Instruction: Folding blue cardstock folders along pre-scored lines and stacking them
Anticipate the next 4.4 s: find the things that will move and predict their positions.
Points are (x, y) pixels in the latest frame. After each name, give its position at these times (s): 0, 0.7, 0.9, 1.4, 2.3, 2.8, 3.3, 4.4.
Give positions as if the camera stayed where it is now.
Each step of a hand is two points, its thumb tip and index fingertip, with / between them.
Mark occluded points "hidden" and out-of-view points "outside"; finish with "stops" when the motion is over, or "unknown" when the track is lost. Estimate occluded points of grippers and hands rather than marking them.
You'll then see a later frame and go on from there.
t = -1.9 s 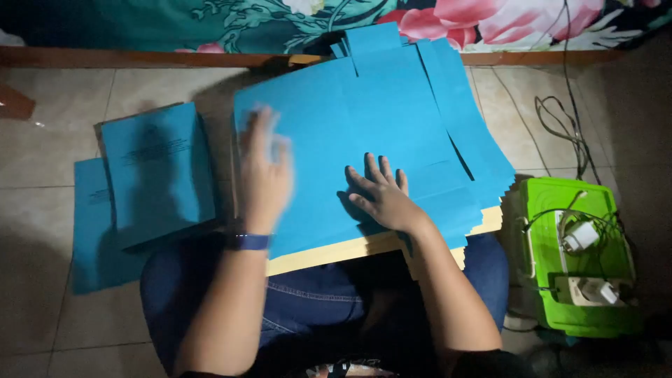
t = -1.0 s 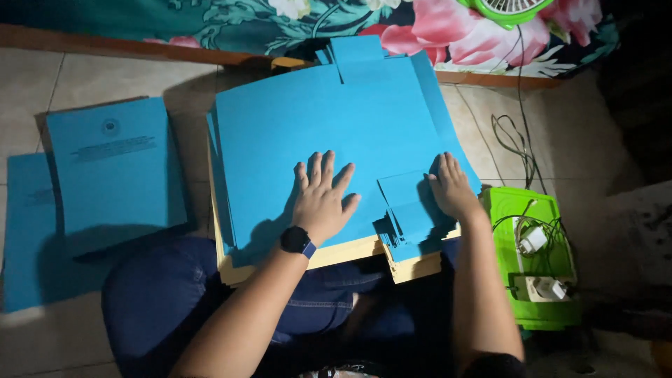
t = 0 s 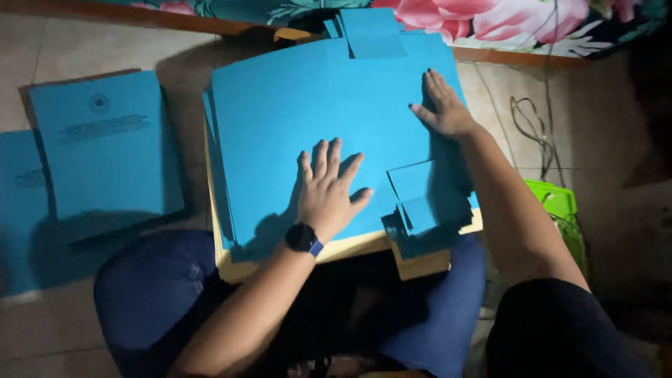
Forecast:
right hand: (415, 111)/(427, 75) (396, 217)/(407, 151) (405, 176)/(419, 145) (385, 138)/(411, 103) (345, 64)/(351, 36) (403, 85)/(423, 65) (421, 172)/(451, 136) (421, 169)/(450, 148)

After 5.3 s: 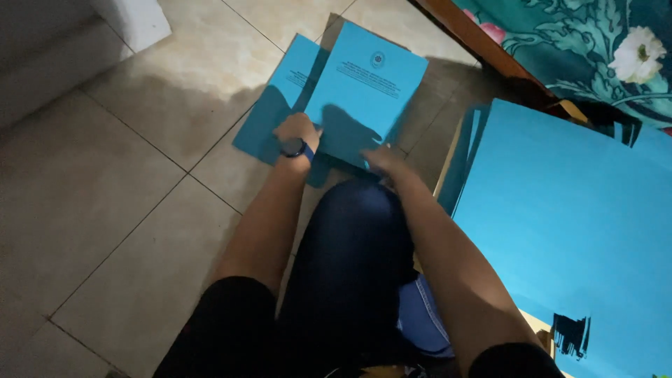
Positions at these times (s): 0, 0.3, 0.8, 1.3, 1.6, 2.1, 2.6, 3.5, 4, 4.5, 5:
blue cardstock folder: (364, 97) (363, 100) (390, 68) outside (655, 273) (659, 273) outside (593, 253) (567, 241) (566, 239) (559, 233)
left hand: (316, 127)/(303, 130) (308, 112)/(303, 118) (318, 102)/(318, 93) (588, 272)/(605, 263) (596, 320)/(603, 287) (599, 325)/(607, 287) (590, 315)/(599, 286) (589, 275)/(634, 255) (587, 286)/(594, 255) (585, 292)/(589, 256) (588, 298)/(591, 254)
right hand: (361, 150)/(382, 150) (355, 151)/(380, 147) (408, 144)/(432, 134) outside outside outside outside (566, 292)/(575, 262) (619, 296)/(649, 289) (634, 311)/(668, 304) (660, 271)/outside

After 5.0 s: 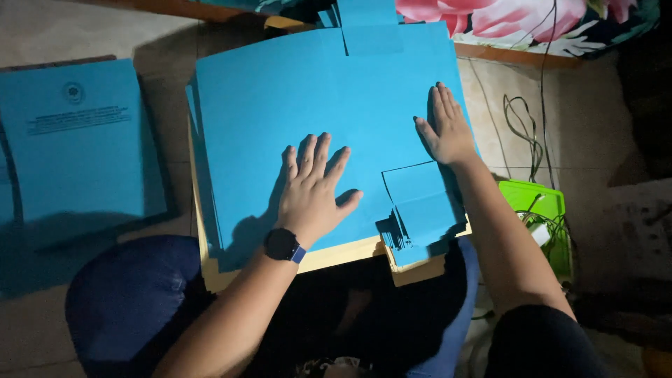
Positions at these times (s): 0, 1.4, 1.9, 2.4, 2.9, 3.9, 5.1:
blue cardstock folder: (331, 142) (331, 137) (335, 138) (337, 143) (337, 140) (343, 142) (348, 141)
left hand: (361, 192)/(345, 151) (363, 194)/(345, 147) (364, 195)/(346, 152) (365, 196)/(349, 153) (366, 199)/(347, 154) (362, 206)/(349, 154) (366, 200)/(351, 156)
right hand: (416, 116)/(435, 88) (403, 66)/(420, 33) (418, 148)/(435, 114) (436, 204)/(443, 205) (403, 189)/(419, 160) (351, 72)/(375, 47) (389, 61)/(402, 30)

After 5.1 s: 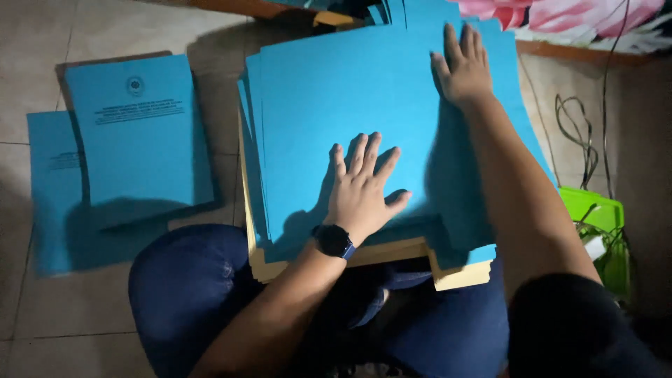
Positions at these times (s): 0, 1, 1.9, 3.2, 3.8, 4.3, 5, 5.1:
blue cardstock folder: (388, 134) (377, 141) (374, 137) (364, 146) stops
blue cardstock folder: (140, 136) (140, 136) (140, 136) (153, 134) (152, 129) (52, 89) (462, 115) (458, 116)
left hand: (407, 193)/(395, 148) (406, 189)/(392, 148) (403, 185)/(388, 144) (102, 186)/(94, 190) (91, 201)/(86, 206) (5, 219)/outside (416, 180)/(410, 150) (419, 183)/(414, 149)
right hand: (435, 55)/(451, 25) (476, 99)/(503, 85) (457, 122)/(481, 91) (186, 177)/(199, 161) (171, 185)/(208, 169) (172, 145)/(177, 146) (520, 173)/(524, 156) (522, 176)/(524, 159)

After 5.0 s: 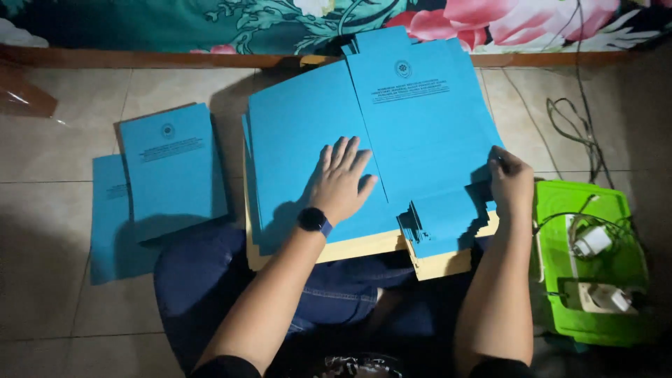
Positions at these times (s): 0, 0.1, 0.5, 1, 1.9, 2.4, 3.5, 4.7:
blue cardstock folder: (425, 121) (426, 122) (423, 123) (426, 126) (405, 125) (409, 121) (364, 146) (354, 151)
left hand: (374, 177)/(367, 153) (378, 180)/(373, 152) (378, 186)/(370, 151) (382, 190)/(374, 154) (381, 191)/(371, 157) (378, 189)/(370, 157) (360, 141)/(358, 119) (370, 156)/(363, 131)
right hand: (491, 165)/(494, 150) (493, 168)/(493, 152) (475, 168)/(476, 156) (472, 167)/(482, 158) (480, 168)/(490, 157) (501, 157)/(495, 153) (361, 209)/(364, 176) (431, 112)/(440, 83)

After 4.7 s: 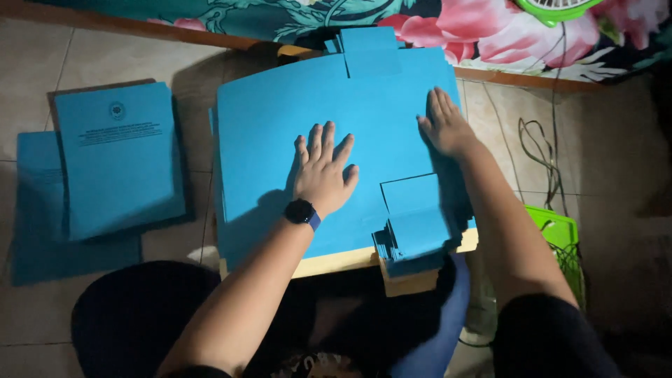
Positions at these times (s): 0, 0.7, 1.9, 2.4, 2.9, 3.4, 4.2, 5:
blue cardstock folder: (338, 155) (340, 152) (344, 153) (353, 147) stops
right hand: (420, 120)/(433, 91) (409, 165)/(417, 101) (387, 141)/(419, 110) (352, 64)/(380, 42) (344, 81)/(349, 46) (433, 138)/(457, 106) (444, 136)/(464, 118) (416, 190)/(441, 157)

